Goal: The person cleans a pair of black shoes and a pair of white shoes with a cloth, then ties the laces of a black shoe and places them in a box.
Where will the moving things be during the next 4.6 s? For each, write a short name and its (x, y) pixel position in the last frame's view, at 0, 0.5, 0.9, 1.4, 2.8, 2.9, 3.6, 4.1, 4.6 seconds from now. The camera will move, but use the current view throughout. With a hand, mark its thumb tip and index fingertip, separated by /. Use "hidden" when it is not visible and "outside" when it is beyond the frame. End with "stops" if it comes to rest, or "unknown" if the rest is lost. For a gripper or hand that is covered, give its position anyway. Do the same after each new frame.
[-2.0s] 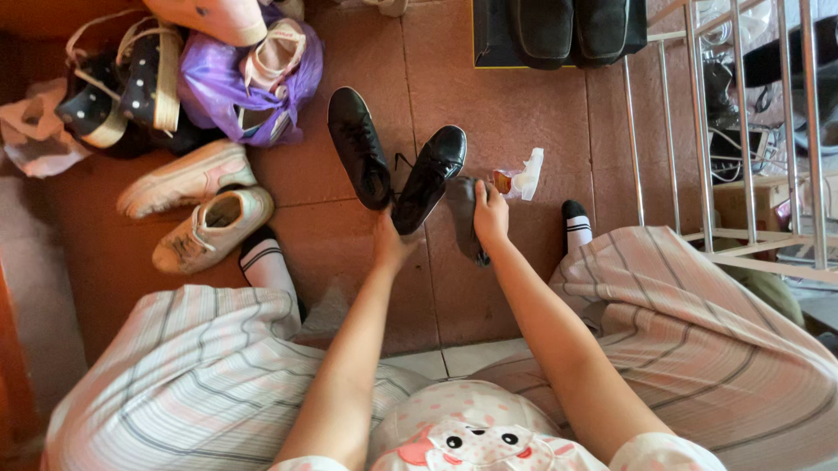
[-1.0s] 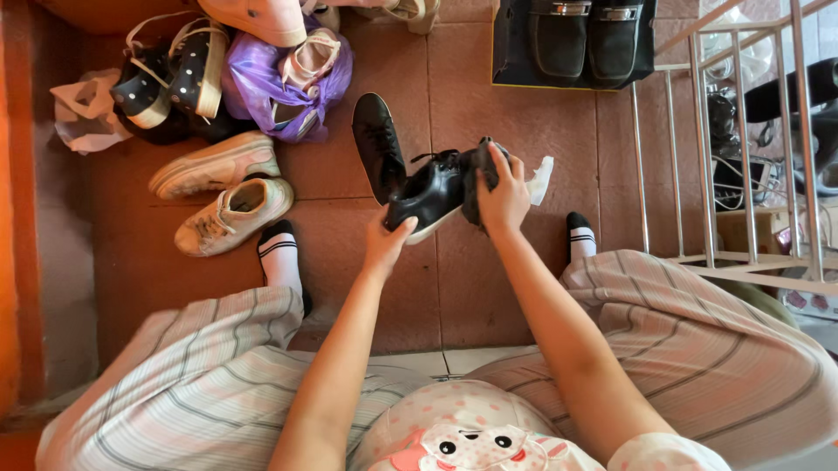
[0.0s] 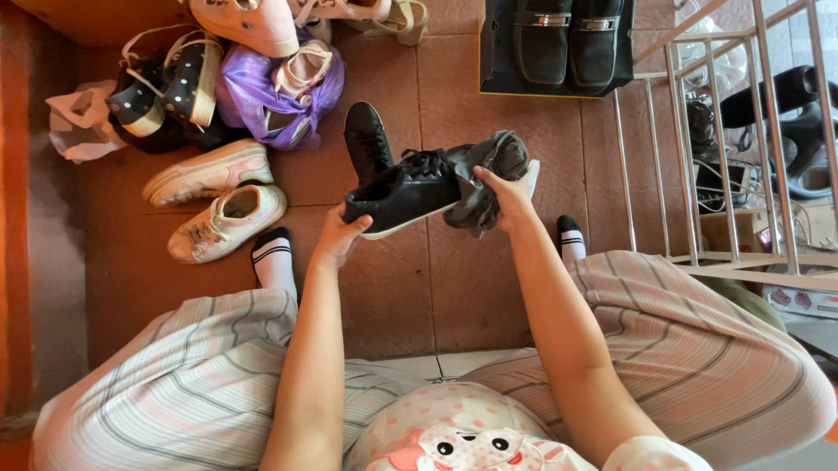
black lace-up sneaker with white sole: (412, 191) (389, 181) (391, 185) (394, 198) (389, 183) (396, 184) (359, 195) (386, 184) (377, 185)
dark grey cloth: (484, 178) (460, 187) (440, 178) (461, 182) (488, 190) (465, 186) (417, 206) (465, 183) (445, 194)
left hand: (368, 218)/(370, 207) (368, 185)/(382, 177) (392, 193)/(381, 178) (377, 196)/(380, 187) (403, 190)/(391, 179) (407, 195)/(395, 180) (365, 193)/(373, 189) (394, 188)/(404, 179) (386, 189)/(398, 185)
right hand: (479, 170)/(516, 152) (451, 187)/(485, 167) (437, 184)/(453, 154) (461, 192)/(459, 158) (494, 170)/(510, 158) (469, 174)/(490, 148) (409, 228)/(413, 204) (469, 172)/(480, 150) (435, 198)/(465, 169)

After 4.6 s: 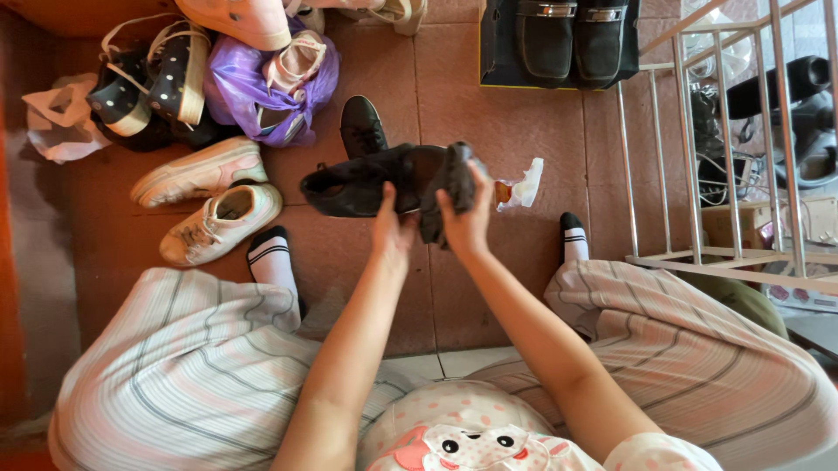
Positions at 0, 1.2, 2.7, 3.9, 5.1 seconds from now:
black lace-up sneaker with white sole: (377, 181) (427, 194) (438, 187) (433, 184) (413, 165)
dark grey cloth: (448, 191) (467, 188) (473, 169) (463, 194) (436, 204)
left hand: (387, 184)/(399, 180) (436, 215)/(425, 192) (435, 234)/(432, 210) (438, 225)/(427, 199) (421, 223)/(392, 178)
right hand: (437, 195)/(468, 165) (453, 192)/(457, 167) (483, 181)/(470, 145) (467, 196)/(461, 156) (425, 210)/(423, 188)

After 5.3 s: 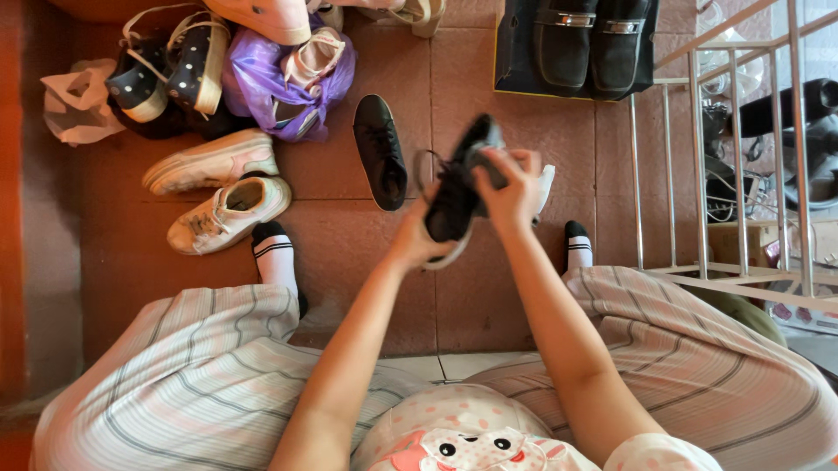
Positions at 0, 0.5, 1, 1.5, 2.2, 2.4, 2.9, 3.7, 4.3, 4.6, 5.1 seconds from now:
black lace-up sneaker with white sole: (458, 190) (429, 167) (456, 199) (396, 164) (446, 197) (440, 195) (426, 200) (423, 197) (434, 215) (444, 216) (426, 197)
dark grey cloth: (486, 173) (446, 203) (505, 165) (423, 210) (503, 168) (497, 169) (460, 176) (484, 180) (484, 185) (505, 171) (460, 171)
left hand: (457, 245)/(438, 181) (436, 225)/(396, 170) (439, 254)/(427, 191) (407, 204)/(379, 171) (428, 259)/(421, 204) (435, 219)/(421, 192) (439, 213)/(422, 198) (423, 207)/(403, 205) (435, 227)/(425, 210) (437, 226)/(424, 202) (429, 207)/(421, 191)
right hand: (472, 177)/(481, 154) (443, 205)/(441, 184) (504, 148)/(518, 133) (417, 217)/(419, 190) (483, 169)/(502, 141) (476, 172)/(498, 151) (458, 189)/(471, 142) (539, 141)/(534, 148) (469, 189)/(478, 156) (513, 147)/(511, 145) (445, 189)/(468, 144)

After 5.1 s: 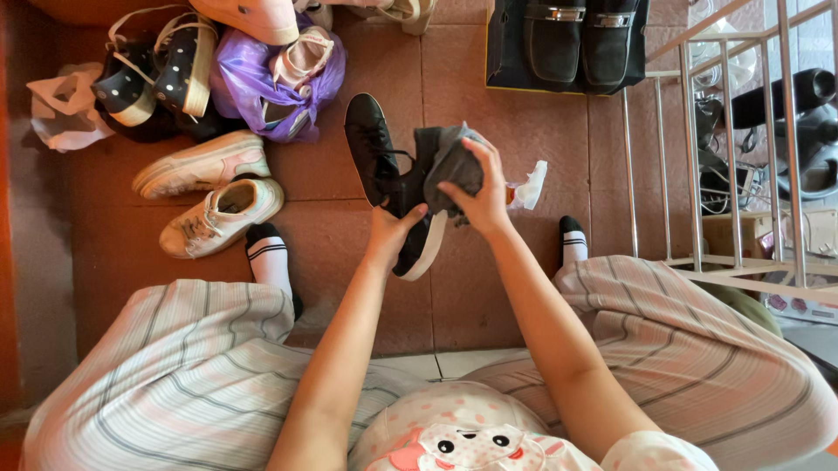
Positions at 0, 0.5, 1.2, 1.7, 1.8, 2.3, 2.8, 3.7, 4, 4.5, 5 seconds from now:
black lace-up sneaker with white sole: (422, 196) (424, 198) (430, 208) (439, 207) (431, 203) (436, 211) (430, 215) (433, 189) (434, 190) (425, 166) (450, 143)
dark grey cloth: (454, 170) (464, 174) (473, 173) (492, 168) (477, 167) (479, 170) (469, 175) (493, 173) (501, 179) (510, 171) (473, 161)
left hand: (425, 207)/(416, 191) (426, 196)/(421, 197) (429, 210)/(421, 196) (435, 209)/(430, 204) (429, 201)/(426, 201) (437, 208)/(431, 200) (432, 212)/(427, 206) (432, 207)/(436, 180) (402, 198)/(391, 168) (396, 178)/(385, 189) (441, 196)/(419, 192)
right hand: (440, 188)/(462, 143) (471, 176)/(480, 138) (461, 175)/(479, 142) (499, 152)/(503, 145) (479, 164)/(494, 145) (473, 166)/(489, 149) (461, 175)/(477, 155) (472, 184)/(487, 151) (481, 191)/(497, 166) (516, 156)/(535, 140) (463, 172)/(475, 148)

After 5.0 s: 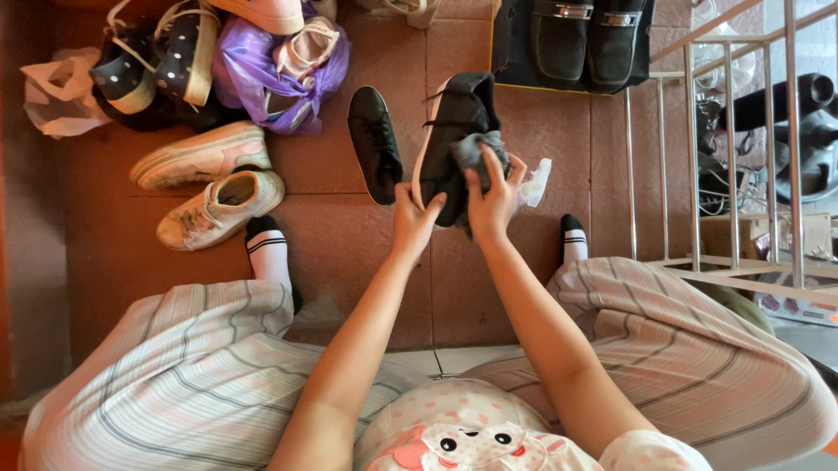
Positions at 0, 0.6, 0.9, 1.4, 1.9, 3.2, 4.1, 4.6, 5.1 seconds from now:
black lace-up sneaker with white sole: (453, 141) (431, 142) (444, 138) (459, 157) (442, 165) (477, 162) (447, 204) (432, 175) (403, 154)
dark grey cloth: (477, 160) (450, 192) (451, 193) (482, 186) (486, 169) (515, 171) (483, 169) (462, 179) (437, 210)
left hand: (443, 195)/(420, 191) (433, 207)/(414, 171) (439, 214)/(423, 171) (447, 224)/(427, 175) (433, 215)/(416, 174) (438, 229)/(438, 182) (447, 225)/(437, 211) (428, 197)/(423, 186) (419, 192)/(407, 170)
right hand: (466, 171)/(479, 147) (447, 208)/(442, 187) (441, 206)/(445, 185) (468, 170)/(474, 153) (488, 164)/(506, 134) (524, 157)/(534, 139) (476, 162)/(495, 141) (461, 176)/(473, 153) (425, 209)/(431, 182)

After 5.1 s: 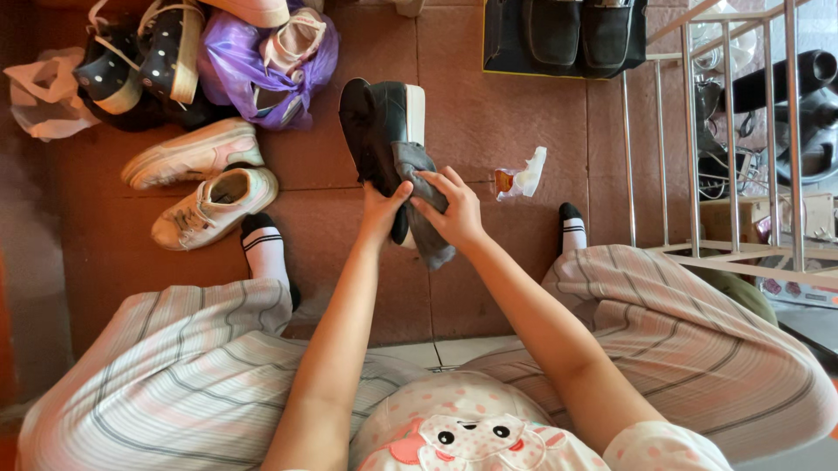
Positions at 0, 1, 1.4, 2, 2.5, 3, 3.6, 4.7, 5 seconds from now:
black lace-up sneaker with white sole: (392, 147) (452, 192) (385, 164) (386, 167) (427, 172) (436, 192) (437, 193) (435, 206) (437, 176)
dark grey cloth: (424, 203) (515, 154) (425, 194) (426, 196) (481, 209) stops
left hand: (408, 185)/(396, 162) (422, 233)/(418, 199) (370, 187)/(386, 179) (384, 192)/(395, 185) (442, 213)/(405, 178) (428, 205)/(420, 167) (435, 175)/(431, 175) (429, 167)/(424, 149) (434, 72)/(430, 63)
right hand: (413, 202)/(419, 174) (535, 133)/(536, 121) (423, 185)/(429, 155) (435, 199)/(438, 173) (459, 182)/(451, 171) (460, 198)/(456, 178) (451, 192)/(440, 169) (443, 169)/(444, 163) (468, 61)/(464, 64)

